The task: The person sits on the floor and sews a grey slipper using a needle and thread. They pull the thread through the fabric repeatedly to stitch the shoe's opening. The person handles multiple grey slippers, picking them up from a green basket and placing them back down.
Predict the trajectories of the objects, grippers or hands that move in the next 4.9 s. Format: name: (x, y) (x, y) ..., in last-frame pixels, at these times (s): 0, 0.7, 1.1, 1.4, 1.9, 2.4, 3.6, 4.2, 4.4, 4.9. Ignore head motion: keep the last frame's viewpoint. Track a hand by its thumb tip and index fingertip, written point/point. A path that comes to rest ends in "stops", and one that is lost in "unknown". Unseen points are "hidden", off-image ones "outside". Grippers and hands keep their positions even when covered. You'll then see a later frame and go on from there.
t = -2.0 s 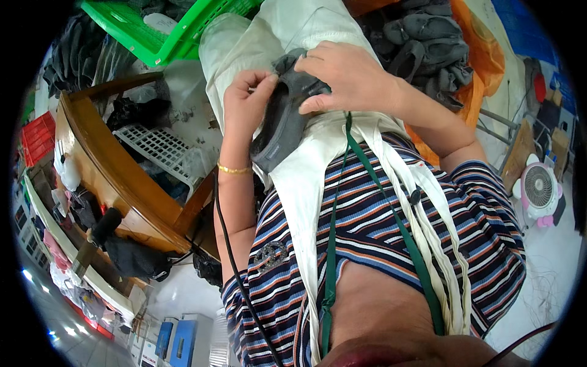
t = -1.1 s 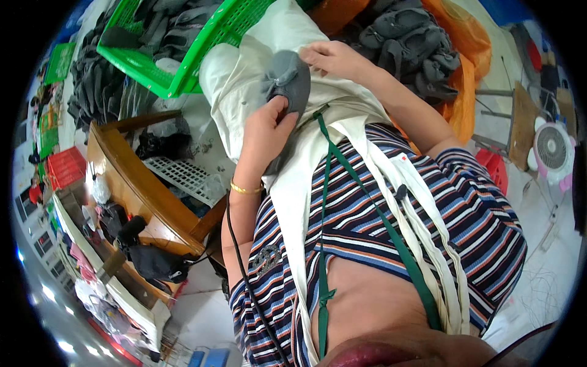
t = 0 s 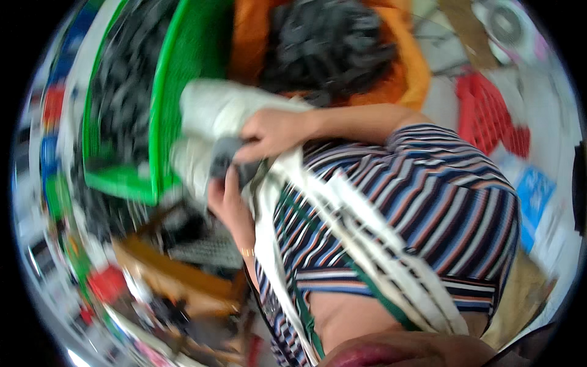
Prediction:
grey slipper with bow: (234, 160) (359, 31) hidden hidden hidden hidden hidden hidden hidden hidden
black plastic bag: hidden hidden hidden hidden (302, 290) (306, 272) (286, 286) (287, 282) (289, 285) (283, 301)
left hand: (232, 166)/(235, 167) (240, 167)/(239, 166) (221, 146)/(226, 143) (231, 154)/(234, 150) (285, 275)/(291, 272) (294, 261)/(296, 259) unknown
right hand: (243, 162)/(257, 147) (345, 59)/(338, 68) (234, 161)/(215, 146) (225, 206)/(202, 204) (235, 184)/(229, 182) (243, 211)/(237, 209) (265, 251)/(267, 248) (265, 250)/(268, 247) (264, 251)/(266, 248) (242, 262)/(244, 261)

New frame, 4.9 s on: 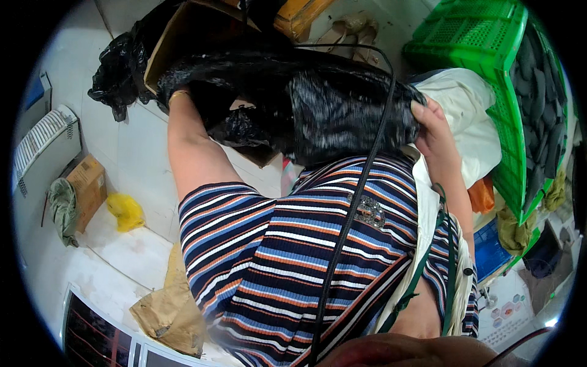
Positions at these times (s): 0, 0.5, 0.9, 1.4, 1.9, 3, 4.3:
black plastic bag: (293, 103) (309, 99) (315, 100) (303, 90) (287, 93) (369, 131) (299, 77)
bunch of grey fabric bows: hidden hidden hidden hidden hidden (345, 68) (473, 163)
right hand: (413, 105)/(401, 93) (426, 131)/(412, 122) (444, 150)/(432, 136) (407, 120)/(398, 116) (379, 101)/(371, 101) (446, 133)/(440, 127) (497, 172)/(495, 166)

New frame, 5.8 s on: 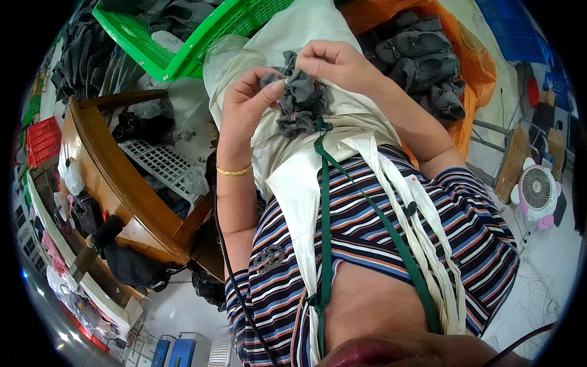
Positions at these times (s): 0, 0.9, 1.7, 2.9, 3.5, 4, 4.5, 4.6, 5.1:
bunch of grey fabric bows: (300, 96) (283, 110) stops
grey fabric bow: (273, 81) (276, 121) (286, 136) (288, 146) (293, 143) (293, 145) (293, 136) (296, 134) (277, 122)
needle with thread: (295, 68) (302, 102) (304, 117) (294, 138) (295, 137) (295, 137) (294, 131) (295, 129) (275, 129)
left hand: (281, 85)/(281, 77) (278, 126)/(274, 115) (282, 143)/(277, 133) (288, 148)/(286, 139) (292, 147)/(289, 138) (294, 147)/(291, 138) (295, 140)/(291, 131) (296, 137)/(293, 129) (289, 124)/(283, 113)
right hand: (301, 70)/(299, 73) (307, 95)/(291, 71) (314, 117)/(313, 113) (305, 141)/(297, 142) (305, 142)/(299, 143) (304, 141)/(302, 144) (292, 128)/(286, 127) (293, 126)/(285, 124) (290, 136)/(291, 136)

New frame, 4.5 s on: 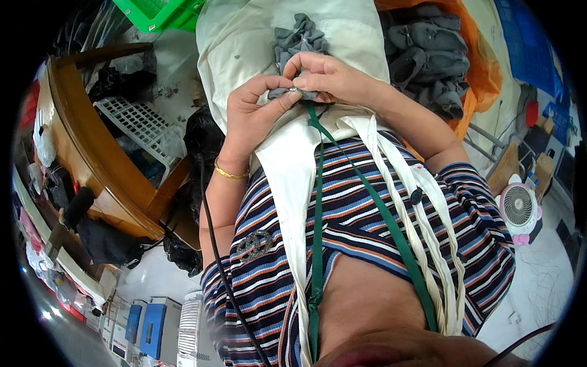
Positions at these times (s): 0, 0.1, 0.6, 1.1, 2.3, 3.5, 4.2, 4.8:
grey fabric bow: (293, 92) (297, 90) (276, 74) (265, 11) outside (245, 54) (233, 94) (234, 91)
grey slipper: hidden hidden hidden outside hidden (242, 78) stops
needle with thread: (295, 86) (297, 84) (278, 79) outside hidden hidden (278, 75) (276, 60)
left hand: (295, 97)/(291, 86) (296, 95)/(294, 85) (289, 79)/(284, 65) (264, 13)/(258, 9) unknown
right hand: (295, 83)/(286, 81) (296, 81)/(286, 77) (294, 90)/(296, 89) outside (314, 11)/(321, 3) (257, 62)/(264, 73) (293, 76)/(289, 71) (287, 60)/(281, 60)

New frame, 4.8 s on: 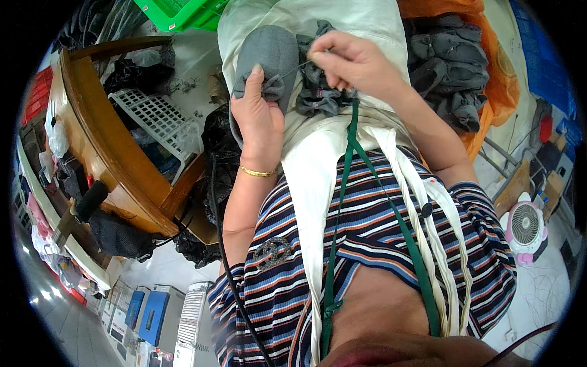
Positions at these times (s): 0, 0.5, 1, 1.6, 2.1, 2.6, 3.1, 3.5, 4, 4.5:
grey fabric bow: (260, 85) (264, 85) (269, 85) (267, 84) (267, 86) (291, 55) (281, 55) (297, 62) (287, 72) (299, 75)
grey slipper: (266, 70) (267, 69) (270, 65) (271, 65) (266, 68) (273, 44) (304, 48) stops
needle with thread: (306, 57) (282, 68) (281, 67) (279, 67) (278, 65) (320, 10) (343, 40) (401, 24) (367, 36) (311, 77)
left hand: (256, 66)/(252, 57) (261, 68)/(259, 63) (269, 70)/(265, 61) (265, 69)/(260, 59) (281, 70)/(276, 64) (308, 65)/(290, 60) (311, 47)/(298, 45) (316, 72)/(306, 72) (289, 79)/(296, 79) (290, 80)/(302, 81)
right hand: (319, 58)/(312, 57) (293, 69)/(287, 64) (293, 69)/(291, 66) (292, 70)/(288, 65) (280, 61)/(283, 51) (331, 12)/(328, 15) (347, 38)/(340, 44) (408, 22)/(405, 24) (374, 43)/(365, 44) (327, 84)/(319, 76)

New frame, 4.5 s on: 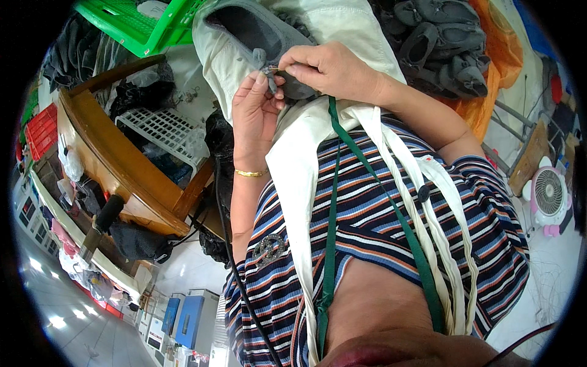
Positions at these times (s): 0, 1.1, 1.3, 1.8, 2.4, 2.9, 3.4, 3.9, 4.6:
grey fabric bow: (266, 70) (278, 74) (282, 76) (286, 73) (282, 73) (288, 74) (292, 72) (277, 75) (272, 89)
needle with thread: (276, 69) (285, 74) (288, 76) (292, 73) (290, 78) hidden hidden hidden (261, 100)
left hand: (258, 76)/(270, 75) (270, 81)/(272, 74) (276, 81)/(278, 74) (285, 79)/(284, 74) (280, 81)/(281, 75) (288, 80)/(286, 73) (297, 80)/(296, 73) (280, 82)/(279, 76) (276, 93)/(276, 84)
right hand: (293, 71)/(284, 66) (295, 76)/(291, 79) (294, 76)/(292, 79) (294, 73)/(298, 78) (298, 78)/(299, 80) (288, 83)/(295, 64) (293, 71)/(288, 62) (285, 58)/(281, 51) (269, 99)/(266, 89)

